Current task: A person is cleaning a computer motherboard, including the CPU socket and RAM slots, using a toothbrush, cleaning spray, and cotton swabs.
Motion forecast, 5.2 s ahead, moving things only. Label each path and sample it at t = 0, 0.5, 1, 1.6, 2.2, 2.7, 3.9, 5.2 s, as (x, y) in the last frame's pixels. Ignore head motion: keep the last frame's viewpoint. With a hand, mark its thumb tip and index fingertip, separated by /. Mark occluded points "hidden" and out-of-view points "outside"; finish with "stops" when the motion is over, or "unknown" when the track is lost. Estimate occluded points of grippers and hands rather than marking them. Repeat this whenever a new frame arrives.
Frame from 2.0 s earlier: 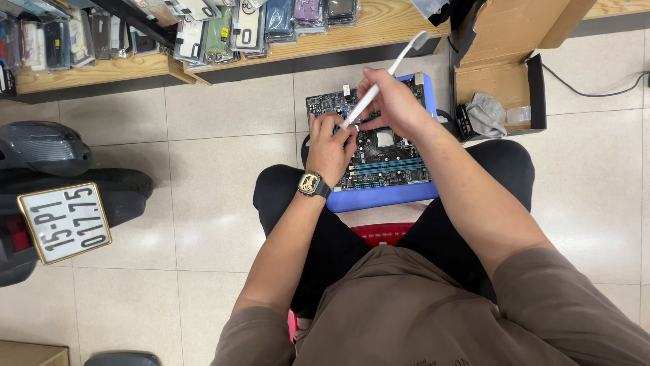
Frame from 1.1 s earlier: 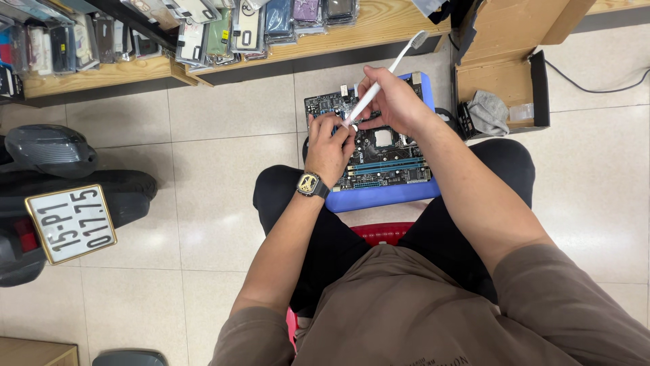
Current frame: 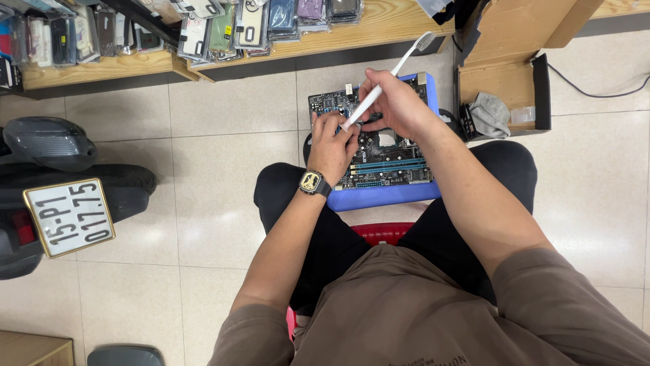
white toothbrush: (386, 81) (391, 79) (396, 75) (446, 73) (434, 77) (432, 76) (422, 86) (517, 200)
silver coin cell battery: (357, 127) (357, 127) (357, 127) (357, 127) (357, 127) hidden (348, 118) (364, 132)
left hand: (355, 135)/(353, 134) (355, 135)/(356, 133) (357, 134)/(357, 133) (349, 135)/(348, 129) (357, 127)/(350, 119) (365, 126)/(349, 118) (340, 117)/(346, 117) (347, 133)/(347, 129)
right hand: (366, 70)/(354, 97) (373, 67)/(365, 94) (382, 63)/(372, 87) (437, 52)/(422, 75) (416, 62)/(402, 85) (414, 60)/(401, 84) (395, 87)/(393, 96) (509, 205)/(527, 199)

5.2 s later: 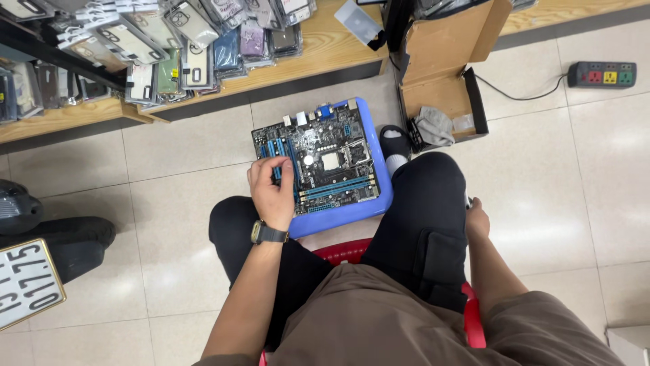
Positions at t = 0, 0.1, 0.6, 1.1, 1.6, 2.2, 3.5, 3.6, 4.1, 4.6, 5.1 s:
white toothbrush: (468, 202) (465, 188) (555, 150) (469, 168) (374, 212) (344, 208) (334, 223) (334, 223) (334, 223) (330, 216) (329, 218)
yellow spray can: hidden hidden (508, 139) (402, 202) (326, 247) (282, 229) (285, 220) (285, 220) (282, 218) stops
left hand: (288, 164)/(287, 161) (288, 164)/(288, 162) (306, 185)/(305, 177) (414, 270)/(380, 177) (340, 258)/(322, 187) (311, 221)/(272, 166) (312, 206)/(283, 171) (312, 207)/(282, 171) (309, 203)/(277, 168) (307, 202)/(275, 166) (305, 202)/(273, 165)
right hand: (462, 208)/(478, 200) (462, 202)/(475, 195) (522, 156)/(552, 141) (412, 195)/(417, 143) (338, 252)/(335, 180) (337, 207)/(320, 178) (324, 219)/(311, 183) (324, 219)/(311, 182) (322, 220)/(309, 183) (316, 223)/(313, 180) (315, 224)/(311, 182)

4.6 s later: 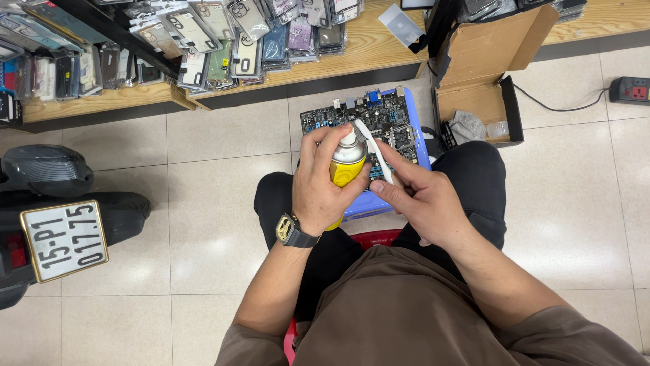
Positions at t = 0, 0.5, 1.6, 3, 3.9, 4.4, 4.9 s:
white toothbrush: (391, 181) (391, 182) (391, 182) (420, 148) (514, 175) (541, 183) (512, 192)
yellow spray can: (344, 176) (344, 177) (344, 177) (349, 178) (479, 184) (516, 186) hidden
left hand: (370, 166)/(348, 125) (368, 165)/(347, 123) (369, 167)/(348, 127) (372, 175)/(315, 120) (411, 225)/(410, 198) (337, 223)/(337, 212) (344, 217)/(345, 210)
right hand: (376, 186)/(377, 146) (377, 186)/(376, 146) (386, 175)/(377, 173) (420, 152)/(410, 143) unknown

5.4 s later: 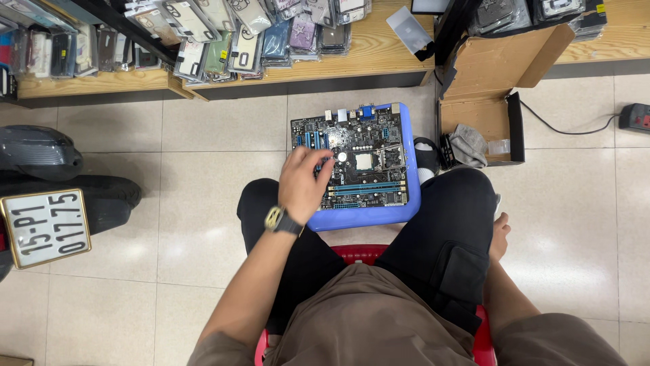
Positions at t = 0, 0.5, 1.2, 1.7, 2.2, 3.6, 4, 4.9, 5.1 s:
white toothbrush: (498, 206) (522, 212) (373, 130) (390, 132) (364, 151) stops
silver coin cell battery: (342, 157) (345, 150) (349, 140) (357, 141) (334, 132) stops
left hand: (329, 161)/(330, 157) (341, 155)/(337, 154) (340, 139)/(341, 137) (349, 142)/(359, 130) (325, 137)/(332, 122) stops
right hand: (485, 225)/(504, 216) (499, 206)/(530, 208) (348, 140)/(352, 131) (360, 137)/(370, 128) (355, 146)/(351, 139) (354, 152)/(348, 147) stops

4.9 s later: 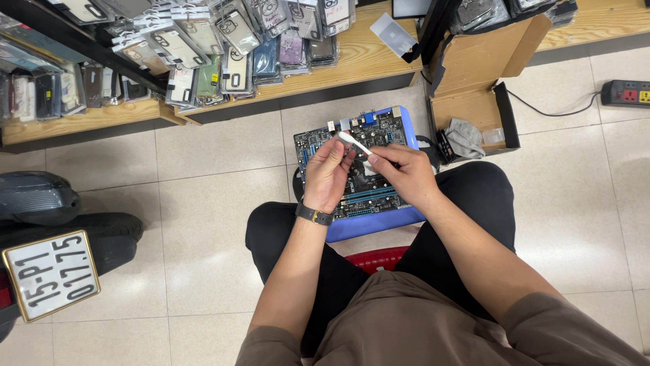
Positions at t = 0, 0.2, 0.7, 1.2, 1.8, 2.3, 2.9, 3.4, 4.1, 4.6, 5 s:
white toothbrush: (379, 161) (379, 158) (378, 160) (377, 160) (377, 159) (378, 159) (387, 148) (383, 146) (385, 148) (386, 144) (377, 153)
silver coin cell battery: (341, 141) (342, 141) (340, 141) (340, 141) (341, 141) (343, 141) (348, 139) (359, 146) (367, 149) (351, 142) (342, 135)
left hand: (338, 143)/(343, 135) (338, 143)/(344, 134) (335, 141)/(341, 132) (336, 141)/(341, 132) (337, 142)/(342, 133) (339, 142)/(344, 133) (343, 144)/(350, 131) (355, 148)/(355, 140) (364, 150)/(369, 141) (346, 146)/(348, 135) (337, 141)/(340, 129)
right hand: (370, 155)/(364, 152) (371, 155)/(365, 151) (371, 155)/(364, 152) (370, 155)/(364, 152) (371, 155)/(364, 151) (372, 155)/(366, 150) (386, 144)/(378, 139) (381, 145)/(375, 140) (369, 154)/(372, 147) (382, 139)/(373, 142) (373, 145)/(367, 150)

